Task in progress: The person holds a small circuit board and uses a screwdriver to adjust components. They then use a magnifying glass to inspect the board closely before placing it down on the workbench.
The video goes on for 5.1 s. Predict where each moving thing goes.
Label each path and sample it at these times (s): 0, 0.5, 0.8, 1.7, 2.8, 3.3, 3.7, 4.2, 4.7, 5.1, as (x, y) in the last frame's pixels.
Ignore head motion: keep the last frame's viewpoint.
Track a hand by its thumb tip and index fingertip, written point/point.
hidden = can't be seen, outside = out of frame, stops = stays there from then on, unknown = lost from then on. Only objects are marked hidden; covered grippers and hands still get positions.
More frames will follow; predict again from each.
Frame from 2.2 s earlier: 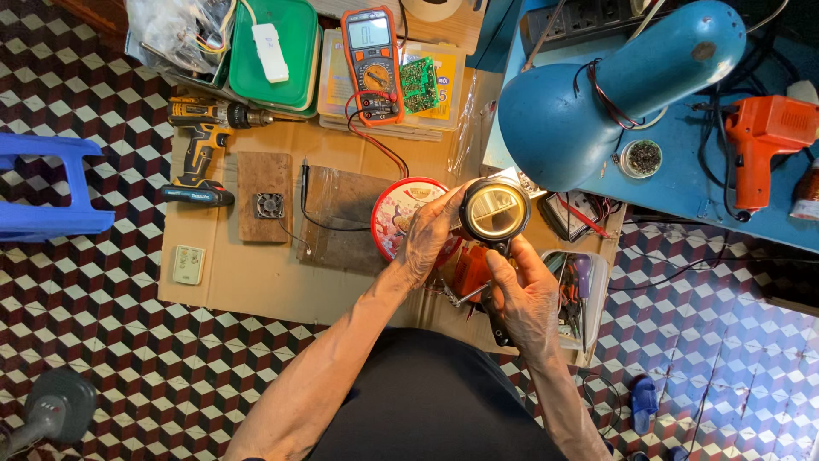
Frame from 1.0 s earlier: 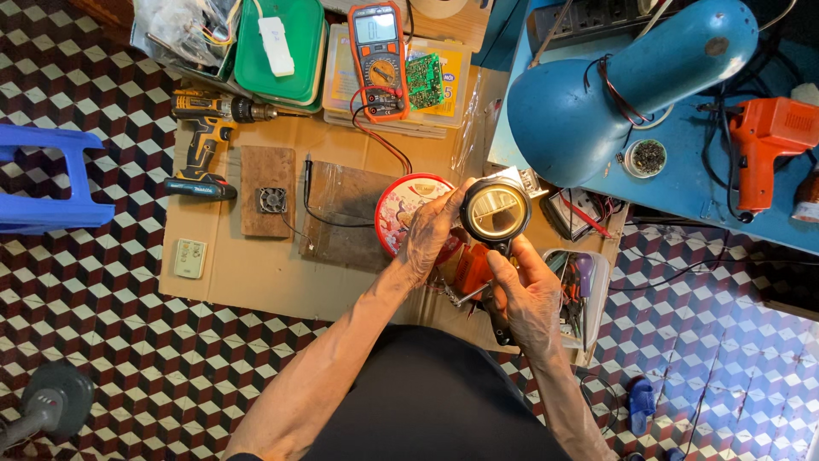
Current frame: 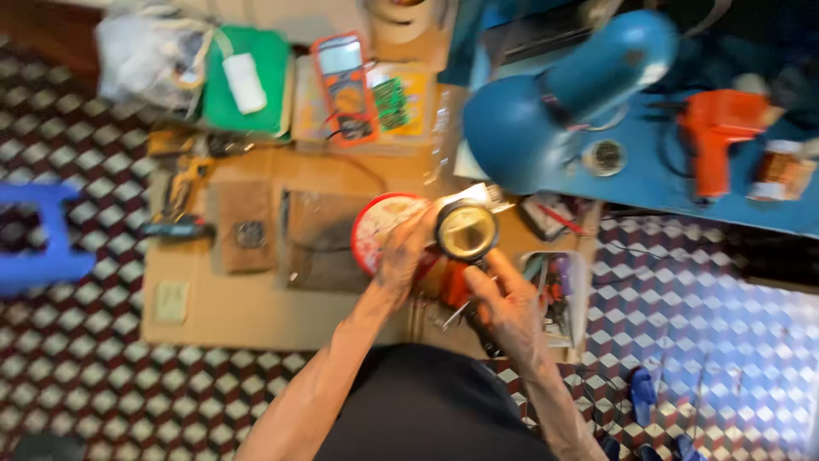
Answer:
black magnifying glass on stand: (467, 236) (768, 235) (799, 164) (606, 149) stops
green circuit board with metal heatsink: (466, 201) (438, 232) (442, 246) (247, 277) (253, 182) stops
small black cooling fan: (250, 234) (250, 234) (250, 234) (250, 234) (257, 244) (228, 236) (220, 232) (200, 230) (172, 214) (160, 211)
left hand: (429, 211)/(448, 212) (425, 235)/(438, 230) (429, 254)/(442, 243) (250, 297)/(229, 277) (274, 260)/(264, 233) (269, 246)/(245, 227) (269, 241)/(245, 223) (265, 236)/(240, 217) (256, 220)/(229, 203) (256, 217)/(230, 201)
right hand: (467, 278)/(465, 250) (707, 243)/(689, 266) (733, 161)/(688, 185) (561, 265)/(573, 252) (379, 341)/(388, 317) (356, 345)/(364, 323) (363, 346)/(371, 324) (360, 345)/(368, 323) (362, 345)/(373, 322) (365, 346)/(376, 324)

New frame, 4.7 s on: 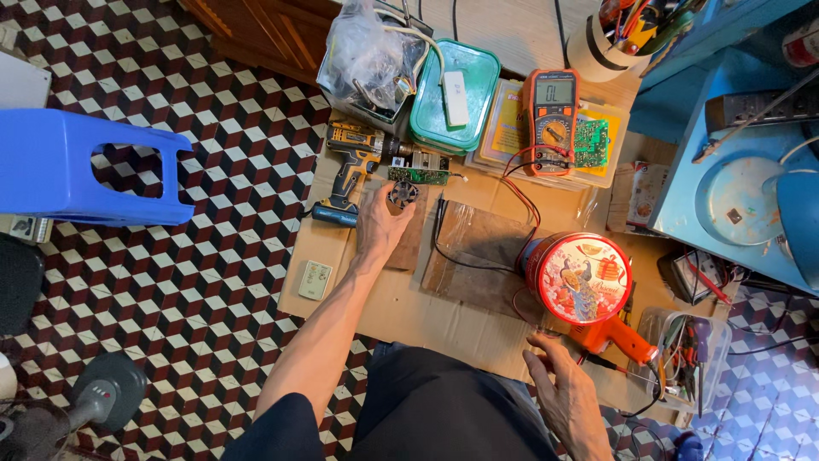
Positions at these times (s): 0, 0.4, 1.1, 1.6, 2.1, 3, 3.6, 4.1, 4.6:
small black cooling fan: (403, 193) (405, 190) (405, 192) (439, 316) stops
round red tin with peacock picture: (584, 279) (584, 279) (584, 279) (584, 279) (584, 279) (584, 279) (584, 279) (615, 367) (409, 304)
open metal can of small parts: (525, 260) (525, 260) (525, 260) (525, 260) hidden hidden hidden hidden (556, 310)
left hand: (414, 206)/(391, 182) (415, 203)/(391, 180) (413, 204)/(387, 174) (423, 255)/(423, 261) (474, 282)/(498, 269) outside (481, 330)/(468, 312) (569, 345)/(555, 315) (370, 312)/(373, 299)
right hand: (528, 359)/(534, 338) (529, 360)/(535, 340) (528, 365)/(534, 346) (525, 362)/(528, 346) (543, 329)/(539, 277) outside/(486, 454) outside (596, 447)/(570, 429) (537, 326)/(603, 319)

